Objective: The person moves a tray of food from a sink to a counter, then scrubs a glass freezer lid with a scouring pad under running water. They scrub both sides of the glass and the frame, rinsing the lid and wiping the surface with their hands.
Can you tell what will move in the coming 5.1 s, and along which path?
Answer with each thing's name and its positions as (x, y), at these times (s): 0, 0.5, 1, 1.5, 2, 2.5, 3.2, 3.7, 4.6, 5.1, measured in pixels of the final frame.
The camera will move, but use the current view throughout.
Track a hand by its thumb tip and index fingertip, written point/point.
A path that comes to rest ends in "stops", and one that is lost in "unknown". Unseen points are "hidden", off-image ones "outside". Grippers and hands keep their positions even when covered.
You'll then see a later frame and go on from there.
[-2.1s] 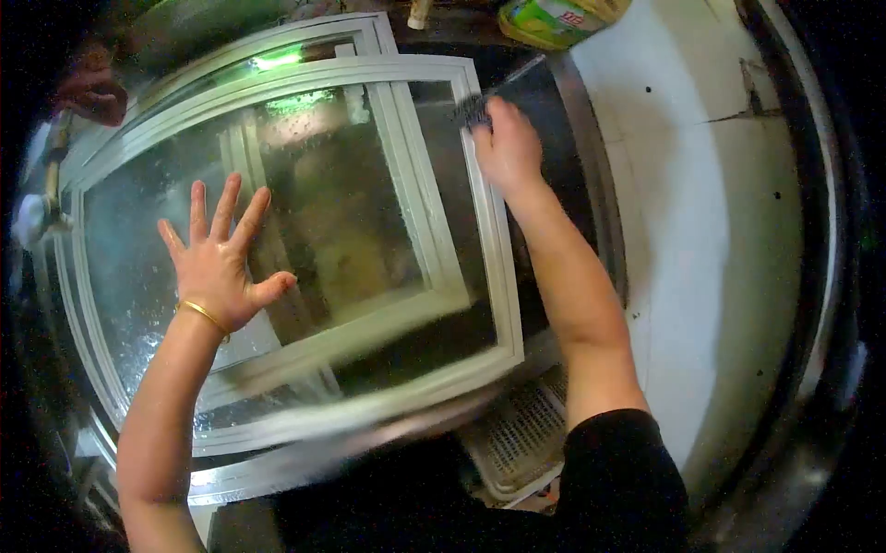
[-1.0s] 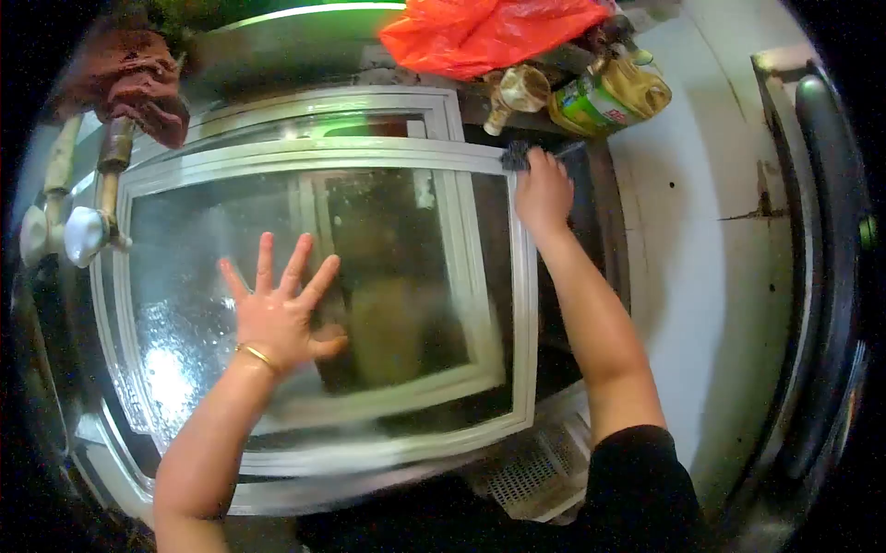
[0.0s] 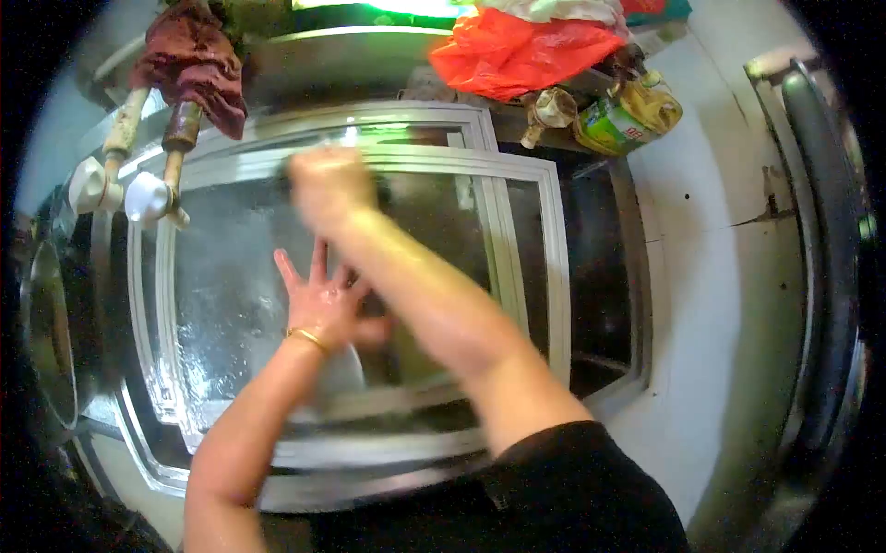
dark steel wool scouring pad: (292, 167) (353, 136) (461, 138) (377, 209) (344, 105) stops
white-framed glass freezer lid: (365, 297) (359, 297) (366, 292) (339, 295) (287, 294) (306, 321) (301, 317) (303, 307) (314, 312) (312, 300)
left hand: (383, 333)/(377, 259) (383, 329)/(375, 253) (388, 328)/(378, 251) (323, 320)/(303, 256) (168, 339)/(148, 302) (165, 449)/(177, 431) (136, 415)/(163, 420) (129, 406)/(137, 408) (159, 419)/(171, 429) (100, 373)/(162, 372)
right hand: (330, 171)/(329, 170) (385, 150)/(395, 151) (485, 153)/(492, 156) (372, 223)/(374, 209) (212, 233)/(221, 179) (264, 209)/(295, 178) (253, 398)/(253, 353) (377, 310)/(435, 285) (414, 295)/(472, 284) (120, 340)/(118, 297)

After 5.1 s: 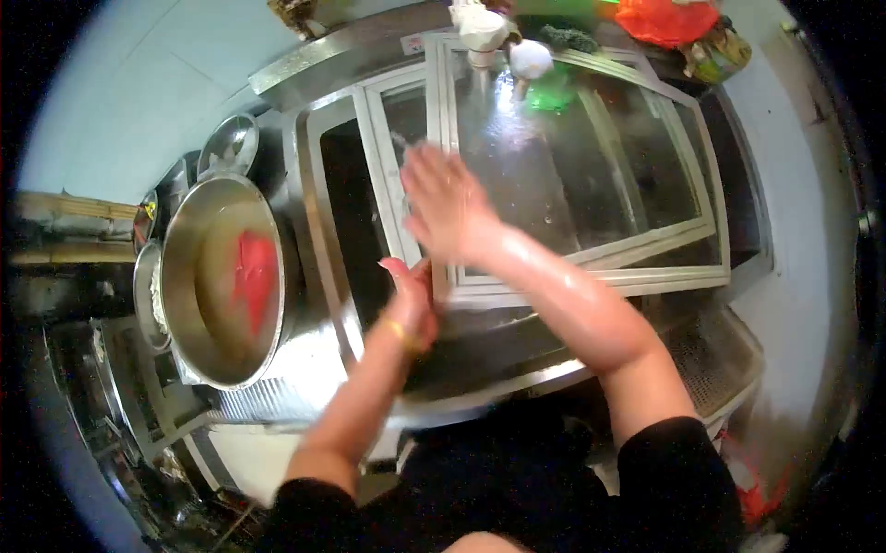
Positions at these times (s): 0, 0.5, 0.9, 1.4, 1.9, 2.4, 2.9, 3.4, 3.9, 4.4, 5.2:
white-framed glass freezer lid: (588, 173) (584, 172) (590, 169) (584, 171) (562, 203) (560, 208) (572, 200) (571, 198) (583, 195) (571, 198) (568, 213)
left hand: (382, 252)/(449, 252) (390, 236)/(460, 248) (390, 239)/(458, 251) (419, 230)/(457, 244) (434, 291)/(435, 291) (426, 306)/(423, 316) (402, 289)/(403, 281) (396, 278)/(399, 275) (412, 265)/(422, 266) (411, 266)/(419, 266) (416, 301)/(422, 304)
right hand: (412, 215)/(413, 169) (658, 190)/(669, 173) (449, 147)/(461, 108) (605, 192)/(623, 161) (452, 131)/(453, 88) (647, 141)/(667, 137) (534, 251)/(539, 199) (676, 218)/(693, 210) (495, 280)/(502, 226) (675, 221)/(695, 210) (652, 128)/(670, 124)

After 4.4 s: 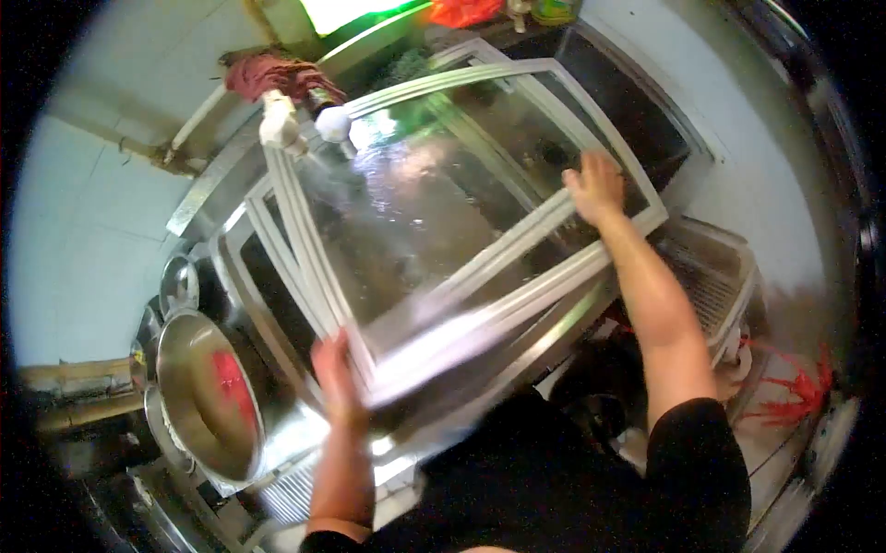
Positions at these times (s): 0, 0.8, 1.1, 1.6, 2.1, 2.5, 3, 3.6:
white-framed glass freezer lid: (460, 207) (455, 220) (471, 199) (462, 205) (472, 205) (490, 202) (460, 218) (474, 216)
left hand: (333, 334)/(343, 331) (349, 361)/(358, 361) (349, 355)/(358, 356) (340, 361)/(353, 362) (331, 361)/(343, 361) (340, 352)/(353, 345) (357, 364)/(363, 366) (371, 365)/(378, 377)
right hand: (568, 176)/(586, 153) (499, 103)/(521, 87) (355, 208)/(346, 172) (532, 83)/(543, 66) (622, 200)/(638, 173) (391, 247)/(390, 197) (517, 101)/(540, 94) (313, 244)/(307, 203)

